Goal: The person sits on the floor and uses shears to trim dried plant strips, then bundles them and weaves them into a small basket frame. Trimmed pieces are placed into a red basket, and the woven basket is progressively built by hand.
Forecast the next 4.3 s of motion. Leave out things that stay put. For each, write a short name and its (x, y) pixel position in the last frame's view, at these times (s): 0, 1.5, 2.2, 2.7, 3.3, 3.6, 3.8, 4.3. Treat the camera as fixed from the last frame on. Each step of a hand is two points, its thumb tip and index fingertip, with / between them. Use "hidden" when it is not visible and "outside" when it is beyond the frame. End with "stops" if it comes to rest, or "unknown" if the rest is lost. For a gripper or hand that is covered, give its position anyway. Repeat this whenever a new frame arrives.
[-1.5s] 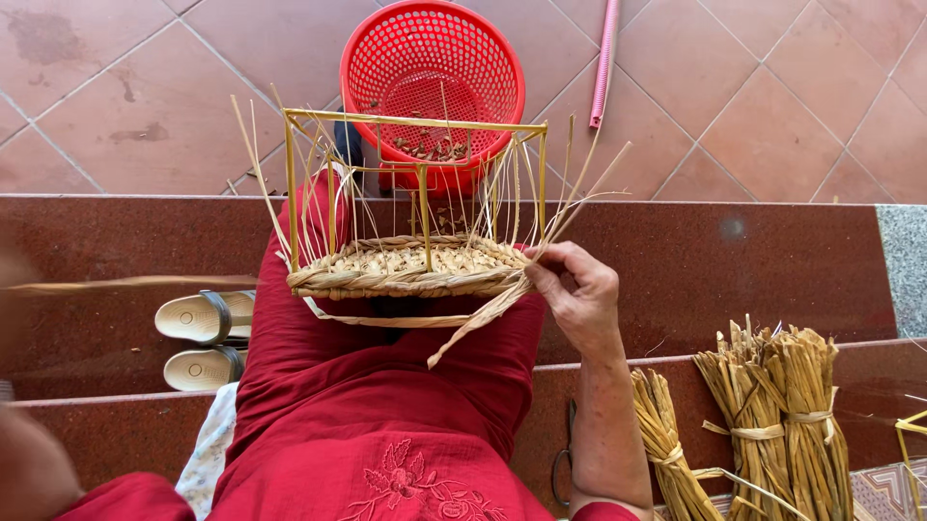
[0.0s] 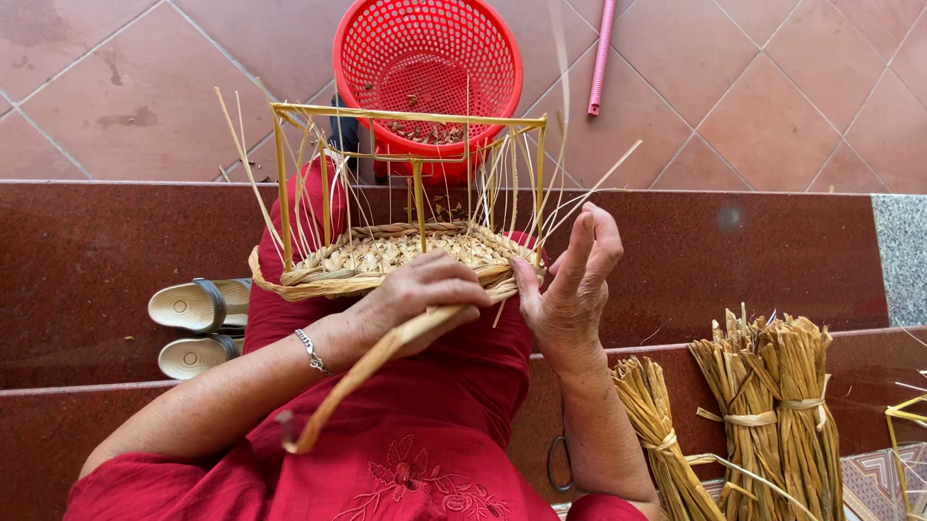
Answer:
long dried plant strip: (369, 362) (252, 264) (233, 313) (202, 311) (220, 336) (188, 351) (149, 346) (232, 265)
long dried plant strip: (268, 282) (410, 350) (429, 347) (420, 349) (438, 333) (393, 321) (403, 273) (368, 208)
left hand: (478, 317)/(489, 303) (437, 267)/(438, 223) (418, 313)/(401, 315) (411, 313)/(384, 314) (415, 370)/(413, 337) (372, 329)/(355, 327) (340, 266)/(322, 249) (460, 268)/(457, 265)
right hand: (516, 255)/(577, 218) (486, 280)/(492, 261) (491, 264)/(496, 274) (485, 261)/(494, 275) (488, 255)/(494, 249) (491, 299)/(482, 268) (477, 301)/(472, 268) (489, 278)/(487, 260)

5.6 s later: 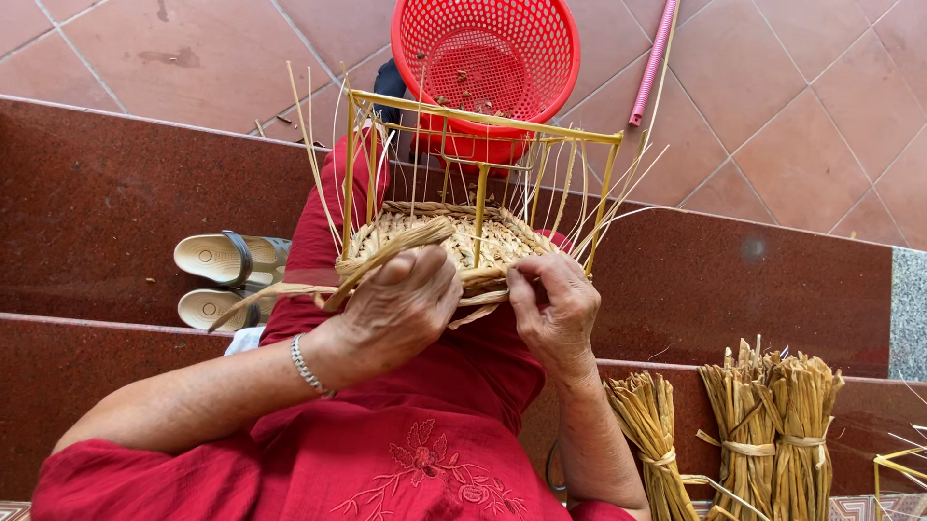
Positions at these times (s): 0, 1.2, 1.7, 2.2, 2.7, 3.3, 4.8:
long dried plant strip: (282, 289) (311, 318) (317, 314) (284, 311) (405, 101) (588, 99) (543, 189)
long dried plant strip: (398, 246) (326, 308) (380, 250) (347, 253) (327, 249) (308, 246) (303, 259)
left hand: (442, 290)/(436, 276) (454, 303)/(450, 297) (471, 327)/(452, 290) (444, 299)/(448, 278) (459, 289)/(473, 261) (470, 247)/(483, 241) (448, 264)/(460, 231)
right hand: (512, 270)/(517, 268) (516, 266)/(526, 274) (513, 257)/(545, 232) (495, 301)/(493, 265) (497, 269)/(501, 257) (488, 264)/(485, 254) (506, 241)/(492, 232)

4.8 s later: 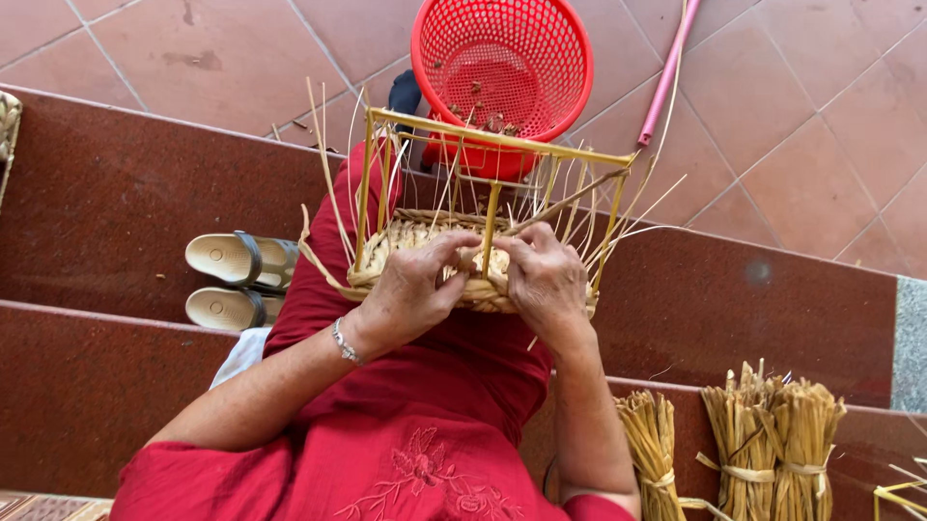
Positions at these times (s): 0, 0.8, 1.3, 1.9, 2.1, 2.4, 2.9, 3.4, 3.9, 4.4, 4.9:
long dried plant strip: (558, 205) (540, 222) (515, 233) (248, 263) (266, 323) (263, 313) (246, 260) (240, 323) (261, 304) (255, 292) (264, 291)
long dried plant strip: (319, 265) (313, 260) (310, 260) (317, 258) (320, 258) (317, 262) (309, 257) (327, 251) (323, 265) (322, 257) (332, 238)
left hand: (460, 275)/(474, 243) (447, 274)/(453, 262) (441, 268)/(442, 269) (350, 260)/(361, 252) (400, 316)/(410, 352) (469, 313)/(463, 296) (460, 276)/(451, 274) (459, 313)/(454, 318) (450, 293)/(445, 291) stops
right hand: (518, 255)/(505, 245) (481, 275)/(497, 254) (485, 269)/(498, 246) (495, 268)/(500, 239) (494, 269)/(499, 246) (487, 276)/(502, 231) (559, 307)/(582, 278) (535, 319)/(563, 282) (574, 321)/(594, 298) (543, 330)/(549, 312) (569, 330)/(588, 318)

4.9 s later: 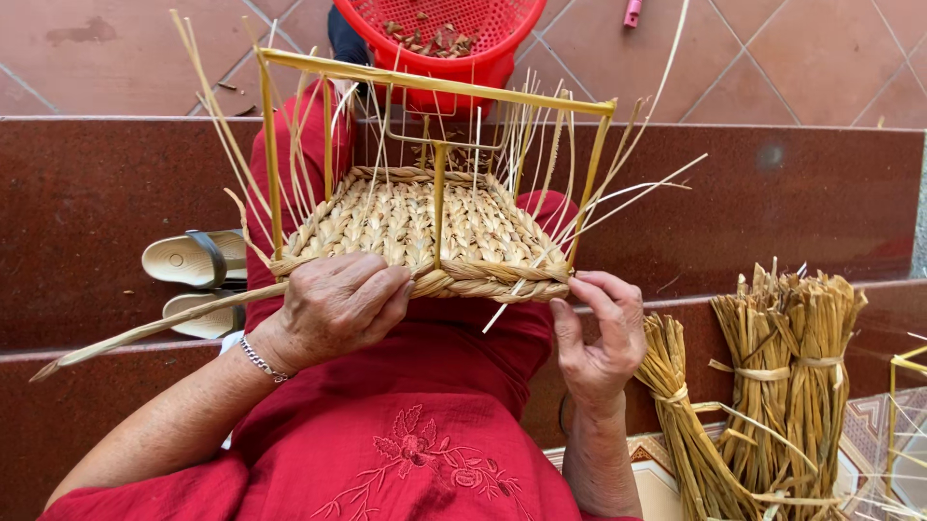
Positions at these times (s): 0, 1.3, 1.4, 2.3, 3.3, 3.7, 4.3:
black metal shears: (565, 410) (565, 410) (565, 410) (565, 410) (581, 398) (600, 406) (618, 378)
long dried plant strip: (174, 318) (156, 301) (156, 299) (178, 299) (196, 305) (192, 303) (187, 291)
left hand: (407, 282)/(402, 277) (414, 289)/(405, 283) (415, 288)/(404, 283) (422, 281)/(426, 251) (508, 288)/(505, 280) (511, 283)/(509, 274) (531, 270)/(526, 260)
right hand: (548, 298)/(568, 283) (530, 250)/(532, 244) (529, 247)/(533, 237) (578, 403)/(597, 396) (563, 415)/(592, 395) (584, 395)/(612, 390) (574, 370)/(610, 327)

